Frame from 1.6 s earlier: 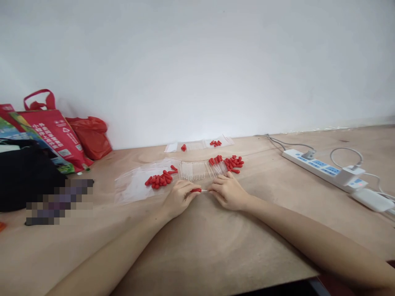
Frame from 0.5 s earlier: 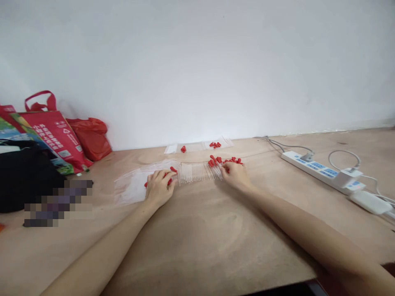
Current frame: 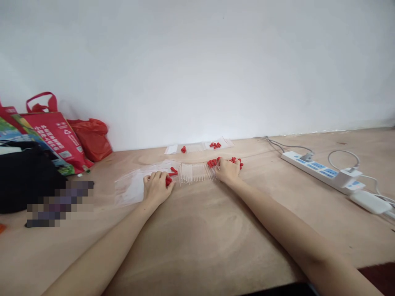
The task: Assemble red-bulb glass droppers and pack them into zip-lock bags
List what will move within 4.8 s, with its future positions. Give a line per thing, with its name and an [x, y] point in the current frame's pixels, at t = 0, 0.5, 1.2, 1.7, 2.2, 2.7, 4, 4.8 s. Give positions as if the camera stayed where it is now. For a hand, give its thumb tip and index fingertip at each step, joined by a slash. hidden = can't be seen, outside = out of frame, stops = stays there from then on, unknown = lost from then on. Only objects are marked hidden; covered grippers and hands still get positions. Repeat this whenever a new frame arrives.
red rubber bulb: hidden hidden hidden [194, 186] [192, 190] [196, 196] [217, 158] hidden
clear glass dropper tube: hidden hidden [220, 176] [207, 184] [204, 191] [207, 195] hidden hidden
left hand: [173, 181]/[169, 181] [169, 180]/[169, 177] [171, 180]/[170, 181] [190, 188]/[196, 186] [195, 190]/[199, 190] [198, 197]/[200, 200] [173, 182]/[170, 180] [173, 179]/[169, 181]
right hand: [218, 167]/[220, 167] [208, 172]/[208, 174] [225, 181]/[221, 178] [215, 188]/[212, 189] [212, 194]/[209, 194] [213, 195]/[211, 197] [221, 163]/[221, 164] [210, 175]/[213, 177]

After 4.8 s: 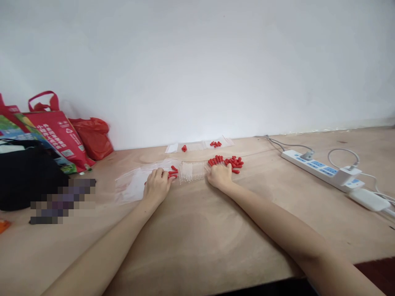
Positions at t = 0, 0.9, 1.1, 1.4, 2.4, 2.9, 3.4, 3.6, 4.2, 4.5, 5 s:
red rubber bulb: hidden [193, 188] [194, 187] [192, 189] [197, 196] [219, 160] hidden hidden hidden hidden hidden
clear glass dropper tube: hidden [209, 184] [207, 187] [204, 189] [207, 195] [224, 166] hidden hidden hidden hidden hidden
left hand: [173, 177]/[170, 179] [195, 189]/[197, 189] [195, 188]/[196, 188] [195, 190]/[198, 191] [202, 197]/[202, 199] [180, 182]/[180, 175] [174, 179]/[174, 177] [174, 178]/[174, 176] [174, 177]/[176, 174] [172, 177]/[177, 173] [183, 181]/[178, 181]
right hand: [211, 173]/[213, 176] [213, 184]/[215, 187] [211, 186]/[213, 188] [209, 192]/[209, 193] [207, 193]/[208, 201] [221, 169]/[218, 167] [220, 163]/[222, 162] [214, 164]/[215, 168] [214, 170]/[214, 172] [215, 168]/[218, 170] [221, 179]/[215, 175]

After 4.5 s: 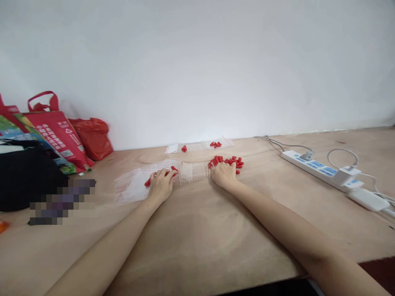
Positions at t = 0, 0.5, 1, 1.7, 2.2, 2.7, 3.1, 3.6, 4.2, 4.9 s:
red rubber bulb: hidden [181, 177] [194, 188] [194, 187] [198, 195] [198, 198] [201, 198] [201, 180] [206, 162] [205, 161]
clear glass dropper tube: hidden [215, 176] [207, 183] [205, 188] [208, 193] [207, 196] [207, 197] [209, 186] [209, 171] [210, 174]
left hand: [172, 177]/[177, 174] [183, 181]/[178, 182] [194, 190]/[192, 189] [195, 188]/[198, 187] [199, 197]/[202, 198] [200, 199]/[200, 202] [201, 200]/[202, 202] [194, 190]/[194, 175] [192, 191]/[194, 189] [192, 191]/[192, 190]
right hand: [215, 169]/[218, 171] [221, 180]/[215, 176] [215, 187]/[210, 187] [212, 192]/[208, 192] [216, 192]/[210, 194] [212, 195]/[212, 199] [209, 196]/[211, 203] [211, 189]/[212, 193] [209, 164]/[212, 164] [227, 167]/[227, 166]

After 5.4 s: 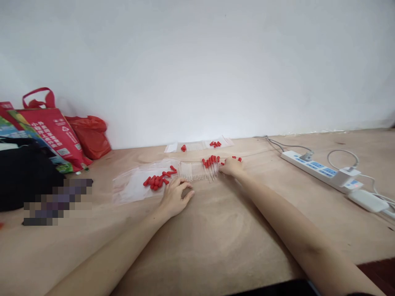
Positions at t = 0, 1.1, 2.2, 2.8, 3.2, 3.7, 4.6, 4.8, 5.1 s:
red rubber bulb: [173, 169] [173, 165] [193, 190] [195, 195] [195, 197] [197, 199] [208, 160] hidden hidden
clear glass dropper tube: hidden [218, 175] [204, 189] [205, 193] [205, 195] [205, 197] [212, 167] hidden hidden
left hand: [192, 192]/[192, 189] [170, 167]/[172, 168] [195, 191]/[197, 192] [197, 196]/[199, 198] [199, 198]/[199, 200] [199, 198]/[199, 201] [187, 189]/[188, 184] stops
right hand: [221, 169]/[225, 170] [224, 180]/[224, 181] [213, 190]/[207, 190] [214, 191]/[206, 191] [212, 194]/[209, 196] [207, 195]/[208, 200] [211, 164]/[212, 162] [210, 162]/[212, 162] [225, 161]/[225, 162]

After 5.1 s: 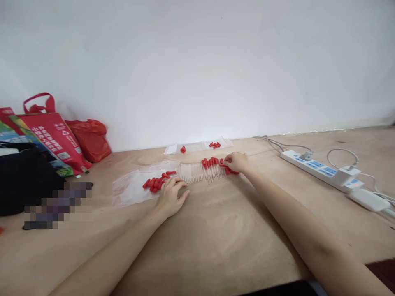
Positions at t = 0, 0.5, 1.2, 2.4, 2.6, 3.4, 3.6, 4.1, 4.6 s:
red rubber bulb: hidden [225, 157] [218, 184] [210, 187] [209, 188] [210, 192] [210, 192] [209, 192] [196, 167]
clear glass dropper tube: hidden hidden hidden [198, 189] [198, 190] [200, 194] [200, 193] [199, 195] [186, 174]
left hand: [187, 191]/[187, 188] [179, 185]/[177, 187] [192, 170]/[189, 169] [194, 190]/[197, 191] [194, 191]/[198, 190] [196, 194]/[201, 194] [197, 194]/[201, 195] [199, 195]/[202, 196] [180, 180]/[184, 176]
right hand: [225, 162]/[225, 163] [223, 161]/[224, 161] [218, 185]/[218, 184] [211, 191]/[205, 189] [210, 192]/[205, 189] [210, 195]/[205, 195] [209, 196]/[205, 195] [205, 197]/[204, 196] [212, 182]/[211, 173]

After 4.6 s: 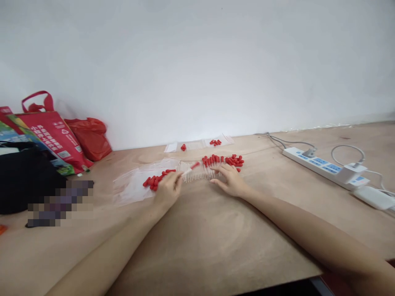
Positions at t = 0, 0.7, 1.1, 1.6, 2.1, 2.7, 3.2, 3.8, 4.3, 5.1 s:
red rubber bulb: [195, 165] [172, 166] [176, 166] stops
clear glass dropper tube: [186, 172] [174, 175] hidden hidden hidden [174, 176] stops
red rubber bulb: hidden [232, 169] [229, 170] [232, 169] [232, 168] [208, 184] [209, 185] [210, 189] stops
clear glass dropper tube: hidden hidden hidden hidden [192, 166] [194, 185] [196, 188] [199, 191] stops
left hand: [180, 178]/[184, 174] [179, 176]/[177, 175] [196, 173]/[193, 172] [195, 168]/[191, 170] [193, 167]/[190, 170] [187, 187]/[191, 187] [189, 190]/[195, 189] [191, 193]/[198, 191] [193, 194]/[199, 192] [196, 195]/[200, 194]
right hand: [213, 181]/[211, 171] [231, 170]/[231, 171] [228, 172]/[227, 170] [228, 170]/[230, 170] [231, 169]/[229, 165] [208, 187]/[205, 186] [209, 188]/[205, 188] [211, 188]/[207, 191] [209, 193]/[207, 193] [207, 195]/[205, 193]

